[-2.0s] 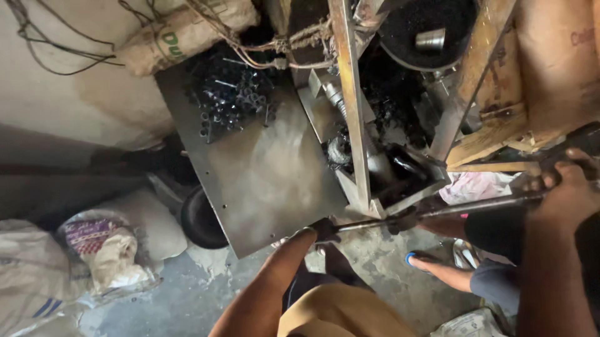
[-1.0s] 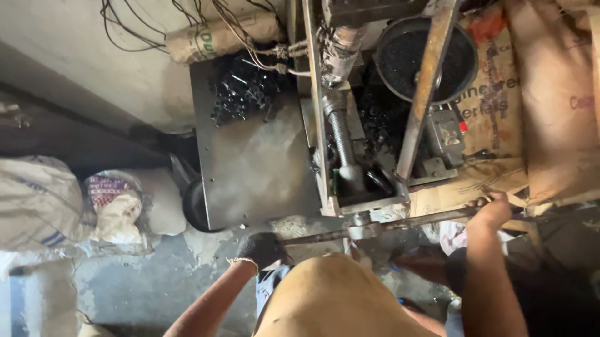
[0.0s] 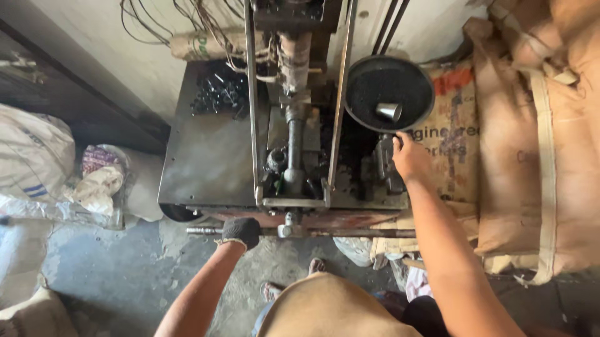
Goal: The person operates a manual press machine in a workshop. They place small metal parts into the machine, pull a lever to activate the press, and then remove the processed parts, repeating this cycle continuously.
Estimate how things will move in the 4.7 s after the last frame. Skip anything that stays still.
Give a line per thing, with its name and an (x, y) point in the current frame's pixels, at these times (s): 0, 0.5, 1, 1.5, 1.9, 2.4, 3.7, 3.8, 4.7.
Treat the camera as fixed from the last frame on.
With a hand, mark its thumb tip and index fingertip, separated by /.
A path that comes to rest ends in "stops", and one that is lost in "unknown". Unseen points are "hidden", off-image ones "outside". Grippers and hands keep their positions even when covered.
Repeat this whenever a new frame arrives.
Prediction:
switch lever with black knob: (396, 142) (396, 143) (398, 141) (399, 141) (400, 141) (401, 139) (406, 136) (408, 131) (414, 181)
left hand: (254, 231)/(254, 232) (262, 233)/(254, 234) (267, 235)/(258, 233) (266, 233)/(258, 233) (267, 232)/(256, 233) (267, 232)/(257, 233) (268, 232)/(258, 232) (267, 231)/(257, 231) (265, 224)/(270, 216)
right hand: (395, 139)/(398, 135) (394, 140)/(395, 138) (394, 138)/(396, 135) (395, 138)/(397, 135) (399, 137)/(399, 133) (400, 136)/(400, 132) (414, 135)/(412, 129) (417, 131)/(415, 124) (421, 174)/(426, 162)

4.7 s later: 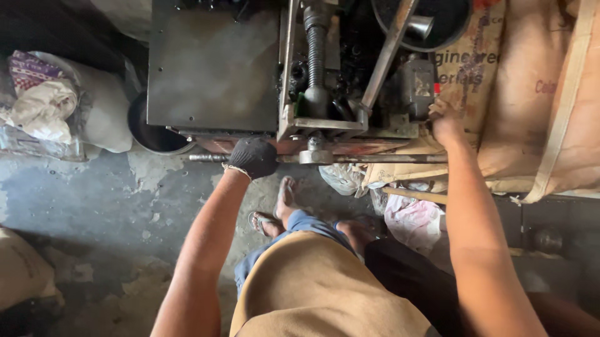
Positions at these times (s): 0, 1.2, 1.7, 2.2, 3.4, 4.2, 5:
long steel handle bar: (319, 157) (322, 162) (321, 151) (334, 154) (327, 166) (367, 179) (367, 179)
switch lever with black knob: (432, 117) hidden (437, 97) stops
two-piece metal mold: hidden hidden hidden hidden hidden (296, 13) (284, 10)
left hand: (277, 160)/(280, 152) (232, 164)/(224, 160) (238, 158)/(228, 158) (246, 160)/(236, 163) (214, 122)/(220, 118) (284, 48)/(282, 34) (279, 24)/(264, 1)
right hand: (432, 112)/(437, 100) outside (510, 32)/(505, 22) (532, 143)/(499, 145) (374, 154)/(379, 155) (377, 1)/(380, 1) (352, 21)/(349, 19)

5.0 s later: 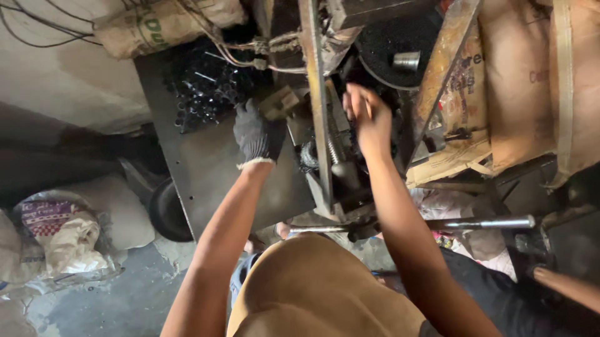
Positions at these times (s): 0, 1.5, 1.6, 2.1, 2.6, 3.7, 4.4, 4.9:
two-piece metal mold: (279, 103) (262, 197) (263, 197) (243, 200) (240, 198) (240, 204) (229, 212) (263, 150)
black molded plastic piece: hidden hidden hidden (250, 196) (256, 187) hidden hidden (360, 182)
left hand: (279, 119)/(255, 101) (272, 209)/(265, 167) (270, 211)/(266, 167) (245, 225)/(213, 186) (237, 236)/(184, 195) (238, 234)/(198, 197) (236, 238)/(214, 196) (268, 167)/(251, 151)
right hand: (354, 99)/(348, 94) (347, 176)/(350, 173) (349, 176)/(352, 174) (300, 215)/(299, 209) (268, 180)/(272, 177) (278, 202)/(251, 176) (238, 232)/(230, 191) (357, 182)/(363, 170)

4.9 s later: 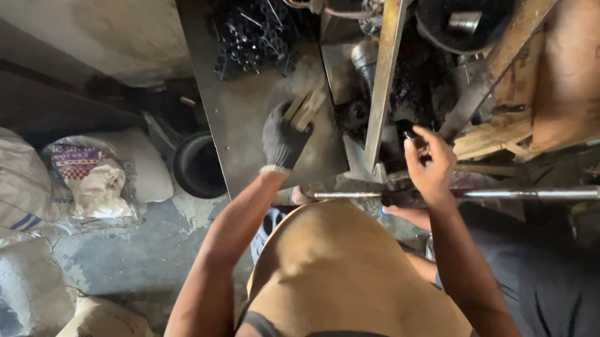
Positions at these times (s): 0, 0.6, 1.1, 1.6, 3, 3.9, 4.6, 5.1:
long steel handle bar: (459, 194) (459, 194) (459, 194) (459, 194) (459, 194) (406, 188) (413, 188) (393, 195)
switch lever with black knob: (506, 109) (506, 109) (506, 109) (506, 109) (506, 109) (506, 109) (506, 109) (506, 97)
two-piece metal mold: (305, 106) (338, 42) (338, 39) hidden hidden hidden hidden hidden
left hand: (308, 124)/(292, 105) (327, 62)/(310, 39) (334, 54)/(325, 50) (348, 48)/(339, 48) (312, 193)/(313, 179) (300, 218)/(294, 217) (337, 214)/(327, 210) (336, 206)/(332, 207)
right hand: (406, 141)/(414, 129) (407, 137)/(410, 131) (405, 138)/(410, 137) (410, 131)/(412, 129) (547, 185)/(542, 179) (524, 151)/(517, 148) (519, 143)/(511, 133) (516, 110)/(519, 100)

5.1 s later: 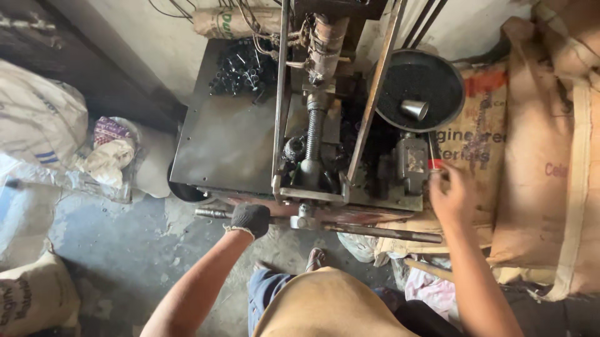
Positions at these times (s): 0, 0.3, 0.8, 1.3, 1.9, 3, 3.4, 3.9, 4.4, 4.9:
long steel handle bar: (314, 225) (308, 232) (308, 234) (312, 231) (310, 228) (307, 227) (306, 229) (308, 223) (312, 218) (299, 222)
switch lever with black knob: (435, 164) (420, 146) (424, 150) (427, 148) (428, 146) (428, 147) (431, 147) (434, 140) (433, 155) (432, 189)
left hand: (265, 218)/(263, 220) (263, 222)/(260, 223) (268, 230)/(262, 228) (271, 227)/(266, 226) (274, 227)/(263, 227) (272, 227)/(263, 227) (274, 227)/(264, 224) (274, 225)/(265, 224) (277, 217)/(273, 214) (275, 216)/(277, 209)
right hand: (437, 175)/(442, 167) (418, 147)/(424, 139) (420, 144)/(421, 140) (424, 142)/(423, 138) (425, 141)/(425, 137) (430, 143)/(427, 137) (432, 142)/(431, 135) (442, 138)/(439, 131) (434, 152)/(437, 148) (437, 184)/(442, 172)

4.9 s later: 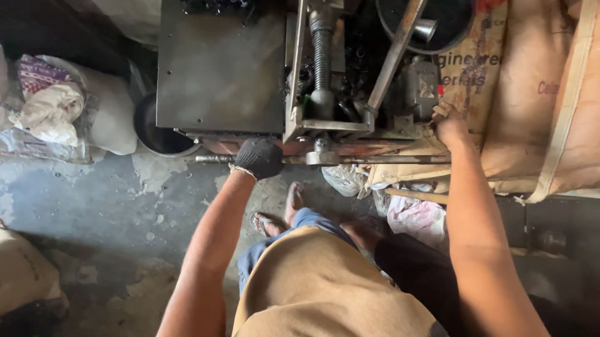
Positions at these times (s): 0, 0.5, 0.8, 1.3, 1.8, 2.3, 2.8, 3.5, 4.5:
long steel handle bar: (323, 158) (326, 162) (326, 169) (328, 168) (330, 155) (335, 160) (274, 153) (325, 153) (357, 161)
switch lever with black knob: (434, 120) (441, 121) (440, 116) (440, 107) (439, 98) stops
left hand: (281, 161)/(280, 153) (235, 158)/(225, 157) (233, 160)/(225, 159) (229, 159)/(224, 158) (235, 155)/(226, 157) (249, 162)/(246, 163) (241, 135)/(246, 130) (217, 122)/(222, 116) outside
right hand: (435, 115)/(439, 103) (446, 115)/(450, 99) (417, 60)/(415, 52) outside (495, 90)/(501, 90) (471, 145)/(463, 142) (274, 145)/(268, 137) (447, 136)/(433, 138) (344, 19)/(343, 30)

